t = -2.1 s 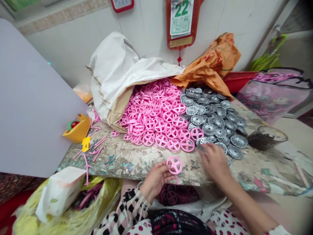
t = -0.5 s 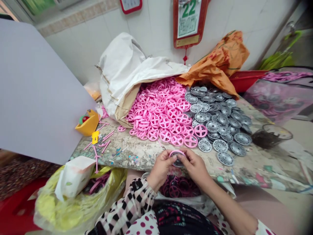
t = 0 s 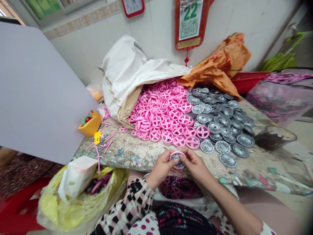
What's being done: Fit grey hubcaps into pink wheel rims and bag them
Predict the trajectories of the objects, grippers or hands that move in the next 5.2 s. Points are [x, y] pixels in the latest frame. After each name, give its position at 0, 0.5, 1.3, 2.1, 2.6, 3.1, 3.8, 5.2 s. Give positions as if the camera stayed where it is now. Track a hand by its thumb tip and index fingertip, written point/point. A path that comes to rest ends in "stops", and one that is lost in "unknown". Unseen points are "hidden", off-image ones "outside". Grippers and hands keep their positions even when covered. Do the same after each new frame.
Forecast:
pink wheel rim: [178, 160] [177, 153] [176, 182] hidden hidden hidden hidden hidden
grey hubcap: [178, 161] [177, 153] [175, 184] hidden hidden hidden hidden hidden
pink wheel rim: [179, 141] [179, 141] [179, 141] [175, 148] [175, 154] [177, 159] [177, 182] hidden
grey hubcap: [207, 147] [207, 147] [207, 147] [205, 147] [205, 142] [178, 159] [177, 183] hidden
pink wheel rim: [167, 136] [167, 136] [167, 136] [167, 136] [167, 136] [167, 136] [167, 136] [178, 158]
grey hubcap: [228, 160] [228, 160] [228, 160] [228, 160] [228, 160] [228, 160] [228, 160] [180, 156]
left hand: [181, 160]/[178, 156] [177, 155]/[174, 152] [170, 164]/[169, 158] [174, 150]/[173, 151] [170, 153]/[170, 153] [178, 158]/[174, 155] [166, 146]/[163, 144] [176, 156]/[177, 157]
right hand: [179, 155]/[179, 154] [179, 152]/[180, 153] [179, 185]/[175, 182] [200, 151]/[203, 143] [208, 145]/[204, 138] [181, 155]/[179, 149] [187, 178]/[178, 169] [190, 165]/[181, 161]

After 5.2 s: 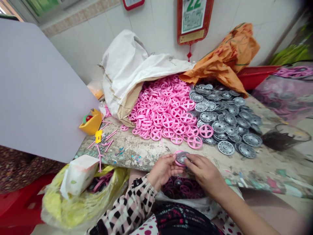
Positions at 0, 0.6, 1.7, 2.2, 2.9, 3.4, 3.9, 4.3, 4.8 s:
pink wheel rim: [180, 159] [184, 161] [175, 184] hidden hidden hidden hidden hidden hidden
grey hubcap: [182, 157] [184, 163] [175, 181] hidden hidden hidden hidden hidden hidden
pink wheel rim: [195, 142] [195, 142] [195, 142] [195, 142] [176, 160] [174, 157] [174, 157] [174, 160] [173, 163]
grey hubcap: hidden hidden hidden hidden [200, 140] [192, 144] [175, 158] [174, 161] [173, 164]
left hand: [178, 156]/[179, 157] [182, 158]/[182, 157] [172, 183]/[173, 169] [178, 175]/[180, 169] [177, 159]/[175, 158] [171, 156]/[172, 154] [173, 156]/[171, 153] [174, 156]/[171, 157] [176, 170]/[174, 162]
right hand: [192, 166]/[183, 161] [187, 159]/[185, 152] [183, 189]/[176, 181] [198, 149]/[194, 148] [200, 149]/[200, 144] [195, 147]/[195, 138] [178, 155]/[178, 153] [176, 157]/[174, 154] [175, 160]/[173, 159]

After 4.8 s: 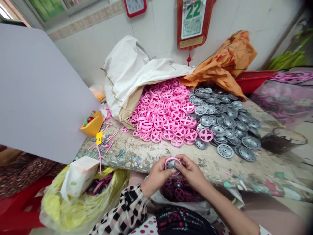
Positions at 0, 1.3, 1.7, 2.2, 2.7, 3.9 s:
pink wheel rim: [177, 140] [171, 158] [168, 153] [175, 161] [176, 166] hidden
grey hubcap: [201, 144] [200, 142] [190, 150] [176, 162] [177, 168] hidden
pink wheel rim: [206, 135] [206, 135] [206, 135] [206, 135] [206, 135] [197, 154]
left hand: [176, 172]/[174, 164] [170, 165]/[172, 167] [169, 156]/[166, 158] [175, 158]/[174, 156] [179, 164]/[175, 163] [179, 164]/[181, 164]
right hand: [175, 162]/[173, 161] [200, 145]/[204, 145] [191, 152]/[192, 147] [179, 161]/[175, 154] [178, 167]/[175, 163] [195, 156]/[198, 148]

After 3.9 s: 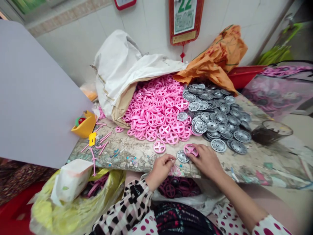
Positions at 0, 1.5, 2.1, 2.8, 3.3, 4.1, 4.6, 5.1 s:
pink wheel rim: [191, 151] [168, 158] [170, 162] hidden hidden hidden hidden hidden
grey hubcap: [182, 156] [184, 157] [173, 164] hidden hidden hidden hidden hidden
pink wheel rim: [159, 147] [159, 147] [159, 147] [159, 147] [159, 145] [172, 157] [174, 159] hidden
grey hubcap: hidden hidden hidden hidden [198, 127] [174, 158] [175, 161] hidden
left hand: [174, 161]/[176, 160] [170, 159]/[169, 158] [173, 161]/[172, 159] [156, 152]/[158, 149] [161, 148]/[157, 137] [174, 153]/[171, 153] [175, 156]/[175, 156] [156, 152]/[156, 149]
right hand: [190, 152]/[192, 144] [185, 154]/[188, 154] [174, 160]/[172, 158] [179, 171]/[175, 166] [197, 130]/[201, 122] [178, 156]/[176, 150] [177, 157]/[175, 154] [183, 169]/[180, 164]

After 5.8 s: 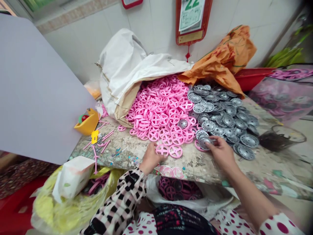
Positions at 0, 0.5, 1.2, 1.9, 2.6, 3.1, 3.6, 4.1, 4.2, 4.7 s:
pink wheel rim: [162, 151] [164, 149] [174, 158] [175, 188] hidden hidden hidden hidden hidden hidden
grey hubcap: [206, 142] [196, 148] [174, 159] hidden hidden hidden hidden hidden hidden hidden
pink wheel rim: [176, 151] [176, 151] [176, 151] [176, 151] [173, 157] [172, 156] [174, 162] [175, 180] hidden hidden
grey hubcap: hidden hidden [205, 140] [205, 140] [205, 140] [202, 139] [174, 163] [174, 180] hidden hidden
left hand: [165, 156]/[158, 146] [168, 152]/[162, 145] [173, 154]/[172, 153] [167, 157]/[165, 154] [173, 160]/[171, 158] [169, 157]/[168, 157] [174, 158]/[173, 156] [174, 160]/[171, 155] [169, 157]/[168, 155] [175, 157]/[176, 156]

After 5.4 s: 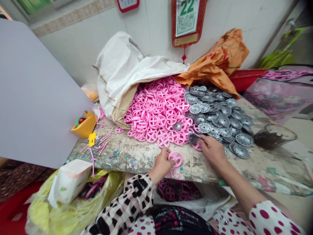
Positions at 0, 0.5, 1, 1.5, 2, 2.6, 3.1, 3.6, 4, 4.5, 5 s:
pink wheel rim: [175, 159] [175, 156] [176, 157] [171, 187] hidden hidden hidden hidden hidden hidden hidden
grey hubcap: [194, 138] [175, 157] [175, 159] hidden hidden hidden hidden hidden hidden hidden hidden
pink wheel rim: [163, 142] [163, 142] [163, 142] [163, 142] [162, 144] [170, 154] [169, 180] hidden hidden hidden hidden
grey hubcap: hidden [193, 140] [193, 140] [193, 140] [194, 137] [170, 156] [169, 180] hidden hidden hidden hidden
pink wheel rim: hidden hidden hidden hidden hidden hidden hidden [172, 138] [167, 151] [165, 157] [154, 153]
pink wheel rim: hidden hidden hidden hidden hidden hidden hidden hidden [176, 142] [173, 148] [172, 145]
left hand: [177, 161]/[172, 154] [176, 153]/[173, 151] [176, 156]/[174, 155] [159, 151]/[161, 148] [162, 148]/[162, 149] [169, 153]/[165, 152] [165, 161]/[163, 153] [161, 157]/[159, 155] [161, 159]/[159, 153] [162, 159]/[161, 160] [152, 152]/[150, 153]
right hand: [200, 140]/[197, 136] [179, 157]/[176, 151] [177, 154]/[176, 153] [177, 172]/[174, 168] [195, 141]/[193, 136] [172, 154]/[173, 147] [171, 176]/[164, 171] [172, 143]/[172, 135] [168, 156]/[167, 149] [171, 156]/[168, 150] [174, 152]/[171, 152]

